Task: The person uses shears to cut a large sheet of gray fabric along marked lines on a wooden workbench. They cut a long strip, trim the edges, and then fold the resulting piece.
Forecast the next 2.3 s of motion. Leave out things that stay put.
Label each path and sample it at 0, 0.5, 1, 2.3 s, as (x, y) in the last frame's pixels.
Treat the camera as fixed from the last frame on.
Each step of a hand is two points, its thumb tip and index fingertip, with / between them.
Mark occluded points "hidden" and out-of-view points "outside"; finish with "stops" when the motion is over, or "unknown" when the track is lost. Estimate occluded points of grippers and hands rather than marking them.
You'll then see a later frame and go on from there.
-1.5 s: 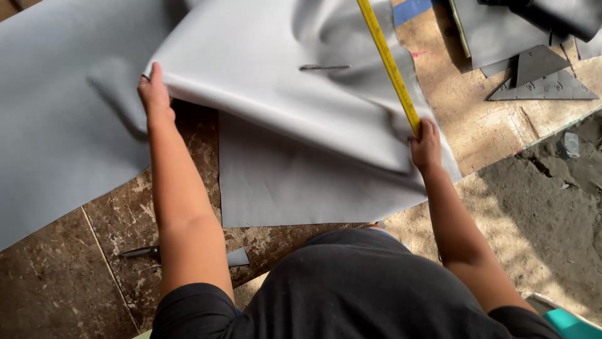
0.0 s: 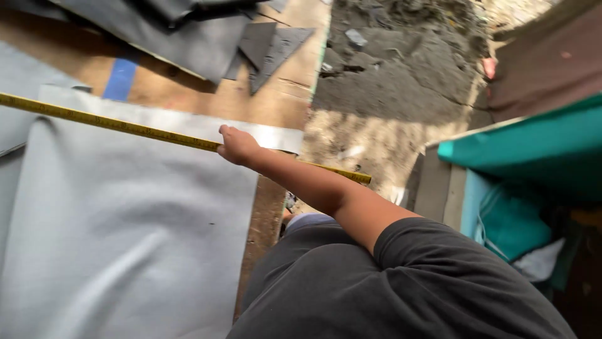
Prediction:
light gray fabric piece: (136, 221) (164, 205) (141, 233) (138, 243)
long yellow ruler: (160, 135) (226, 159) (223, 189) (213, 154)
right hand: (222, 147)/(222, 135) (260, 170)/(262, 157) (267, 166)/(262, 155) (233, 124)/(221, 122)

